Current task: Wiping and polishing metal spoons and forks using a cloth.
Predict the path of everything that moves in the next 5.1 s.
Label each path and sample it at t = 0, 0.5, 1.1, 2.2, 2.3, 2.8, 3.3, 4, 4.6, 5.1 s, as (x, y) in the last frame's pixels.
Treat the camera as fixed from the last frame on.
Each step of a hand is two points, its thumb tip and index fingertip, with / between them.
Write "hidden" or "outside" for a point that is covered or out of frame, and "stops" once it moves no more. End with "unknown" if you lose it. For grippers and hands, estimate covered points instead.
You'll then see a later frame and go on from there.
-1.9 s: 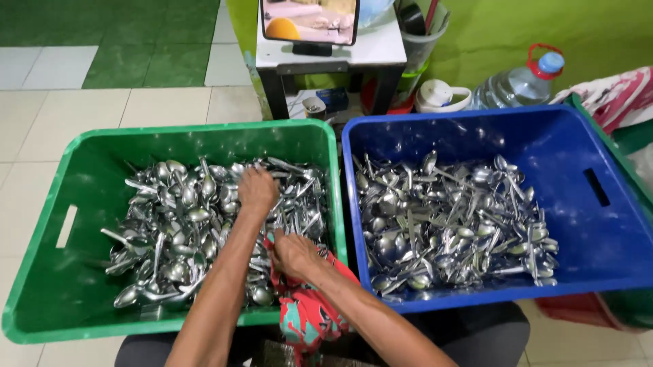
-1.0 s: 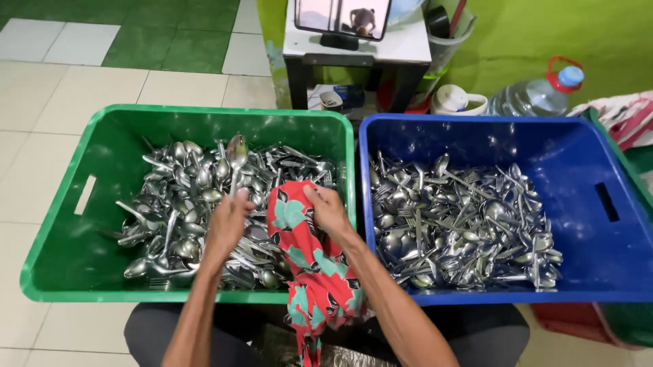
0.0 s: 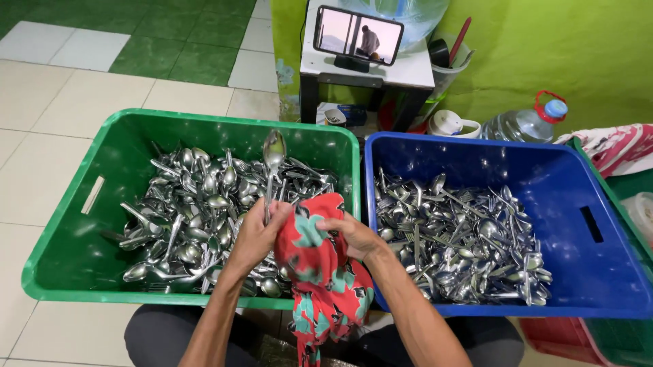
red and teal floral cloth: (324, 267) (325, 271) (322, 288) (321, 281) (320, 282) (319, 286) (319, 273) (321, 286) stops
small bunch of metal spoons: (271, 171) (270, 203) (274, 221) (282, 217) (281, 218) (282, 221) (287, 227) (277, 214) (271, 222) (274, 222)
left hand: (284, 206)/(286, 210) (255, 226)/(270, 228) (268, 234)/(277, 247) (274, 239)/(279, 248) (274, 241)/(278, 248) (279, 243)/(276, 251) (283, 243)/(281, 249) (264, 238)/(270, 244) (263, 237)/(270, 246) (268, 240)/(273, 243)
right hand: (316, 226)/(308, 217) (310, 197)/(306, 191) (285, 211)/(279, 210) (304, 200)/(296, 193) (302, 201)/(293, 195) (299, 207)/(293, 202) (308, 192)/(308, 204) (280, 224)/(282, 233) (286, 211)/(274, 200) (286, 212)/(273, 210)

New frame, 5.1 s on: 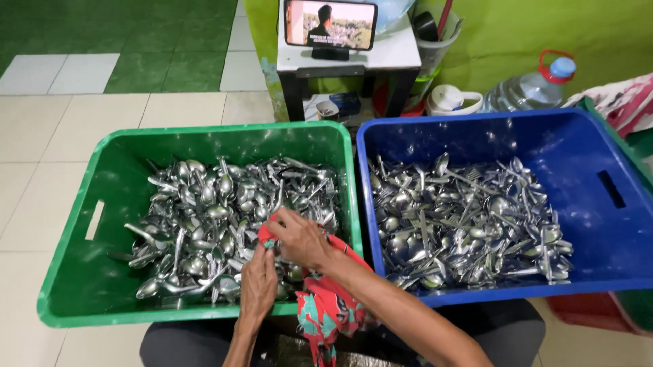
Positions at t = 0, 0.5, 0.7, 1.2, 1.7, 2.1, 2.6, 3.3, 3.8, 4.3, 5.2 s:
small bunch of metal spoons: (273, 234) (279, 234) (278, 224) (291, 230) (284, 221) (285, 233) (284, 215) (285, 203) (273, 221) (253, 228) (275, 224)
left hand: (270, 253)/(276, 255) (271, 249)/(277, 261) (264, 249)/(274, 256) (275, 252)/(283, 270) (267, 250)/(276, 259) (276, 250)/(284, 258) (267, 248)/(274, 259) (294, 249)/(301, 274) (278, 225)/(290, 229) (253, 219)/(267, 223) (270, 227)/(285, 232)
right hand: (284, 223)/(270, 223) (294, 222)/(277, 214) (283, 251)/(265, 235) (304, 230)/(292, 229) (285, 235)/(273, 231) (295, 228)/(289, 227) (282, 228)/(269, 221) (295, 216)/(298, 229) (280, 235)/(295, 253) (272, 249)/(286, 265) (284, 214)/(285, 214)

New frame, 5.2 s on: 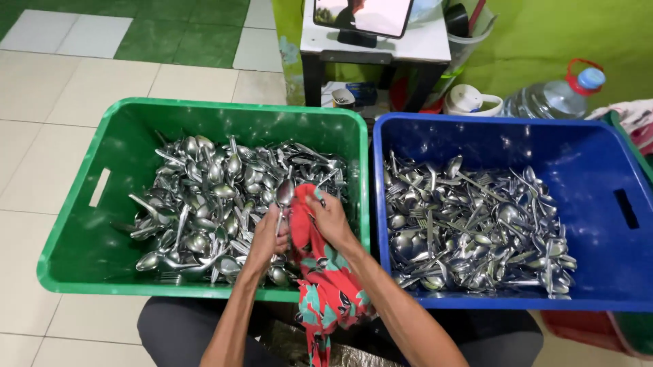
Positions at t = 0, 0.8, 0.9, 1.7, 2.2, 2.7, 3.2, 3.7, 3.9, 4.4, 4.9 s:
red and teal floral cloth: (324, 275) (329, 287) (329, 286) (324, 287) (330, 284) (331, 270) (329, 284) (329, 293) (327, 286) (327, 283) (328, 278)
small bunch of metal spoons: (283, 206) (267, 207) (240, 202) hidden hidden hidden hidden hidden hidden hidden hidden
small bunch of metal spoons: hidden hidden hidden hidden (258, 191) (269, 199) (278, 211) (277, 216) (283, 210) (285, 211) (288, 204)
left hand: (277, 208)/(291, 215) (263, 228)/(269, 222) (244, 220)/(248, 214) (288, 220)/(289, 218) (259, 214)/(259, 210) (261, 223)/(274, 229) (268, 223)/(279, 233) (273, 224)/(280, 235) (274, 226)/(280, 237) (276, 227)/(283, 237) (271, 223)/(280, 233)
right hand: (293, 196)/(294, 196) (308, 207)/(310, 203) (306, 225)/(309, 222) (304, 234)/(306, 230) (313, 213)/(308, 203) (326, 186)/(323, 193) (295, 189)/(291, 183) (285, 202)/(284, 201) (293, 194)/(293, 193) (297, 191)/(297, 187) (308, 179)/(300, 177)

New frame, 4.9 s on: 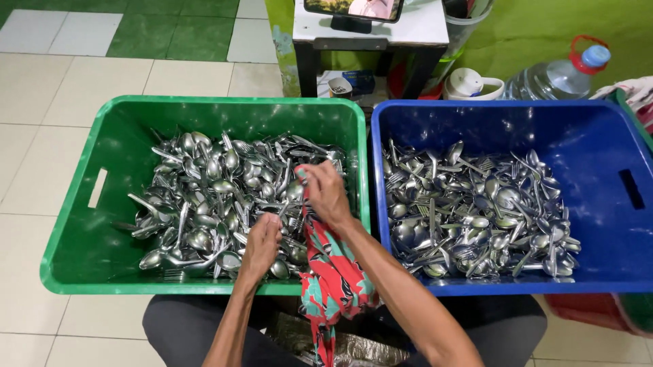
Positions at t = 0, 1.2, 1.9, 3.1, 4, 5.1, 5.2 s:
red and teal floral cloth: (332, 273) (327, 275) (327, 278) (336, 290) (331, 286) stops
small bunch of metal spoons: (289, 201) (300, 193) (284, 198) (264, 194) (272, 190) (281, 200) (280, 211)
left hand: (273, 220)/(282, 230) (296, 224)/(291, 223) (263, 186)/(269, 184) (248, 176)/(262, 187) (277, 179)/(284, 191) (278, 214)/(282, 209) (280, 215)/(286, 211)
right hand: (309, 175)/(300, 173) (290, 189)/(293, 192) (281, 203)/(286, 218) (281, 225)/(272, 204) (277, 224)/(288, 229) (297, 188)/(296, 181) (281, 198)/(279, 193)

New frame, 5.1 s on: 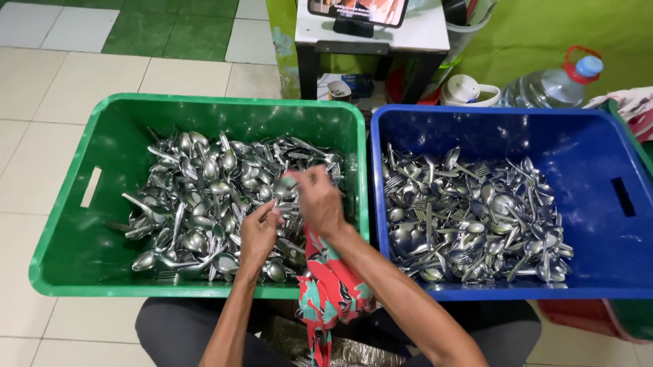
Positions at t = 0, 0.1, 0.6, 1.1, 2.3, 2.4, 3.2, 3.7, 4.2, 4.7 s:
small bunch of metal spoons: (281, 199) (279, 210) (306, 193) (310, 196) (273, 203) (273, 205) (267, 188) (283, 205) (280, 211) (319, 194)
left hand: (276, 213)/(281, 208) (279, 214)/(285, 210) (302, 219)/(298, 203) (281, 205)/(286, 200) (244, 186)/(264, 182) (238, 183)/(260, 181) (276, 190)/(292, 184) (274, 211)/(289, 207) (278, 216)/(287, 212) (294, 213)/(299, 203)
right hand: (297, 187)/(295, 181) (281, 198)/(278, 192) (297, 187)/(298, 193) (300, 181)/(307, 199) (286, 230)/(287, 227) (284, 235)/(290, 235) (288, 211)/(291, 232) (292, 202)/(290, 198) (285, 199)/(283, 200) (315, 174)/(312, 185)

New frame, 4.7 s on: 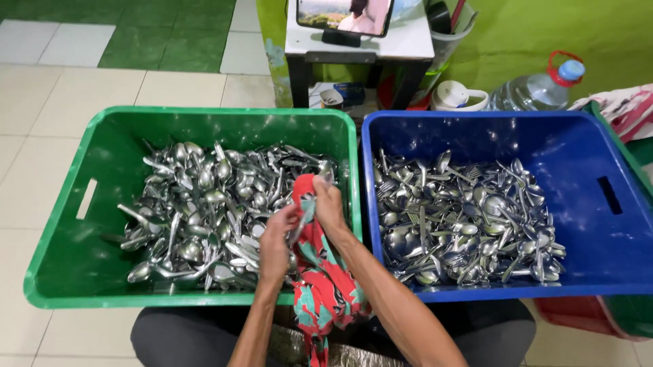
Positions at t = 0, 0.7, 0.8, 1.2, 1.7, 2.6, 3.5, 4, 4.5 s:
red and teal floral cloth: (322, 273) (323, 270) (322, 278) (323, 281) (322, 286) (319, 252) (356, 256) (364, 241) (340, 254)
small bunch of metal spoons: (312, 199) (310, 199) (298, 209) (271, 210) (274, 218) hidden hidden hidden hidden
left hand: (288, 218)/(293, 208) (272, 218)/(275, 208) (269, 194)/(274, 184) (246, 185)/(254, 178) (219, 164)/(231, 159) (297, 224)/(305, 215) (343, 243)/(339, 222) (381, 283)/(374, 277) (284, 206)/(275, 205)
right hand: (308, 179)/(305, 190) (296, 186)/(297, 202) (279, 198)/(286, 220) (286, 216)/(286, 229) (282, 236)/(275, 226) (316, 178)/(314, 189) (382, 259)/(372, 233) (353, 153)/(364, 133) (306, 185)/(319, 174)

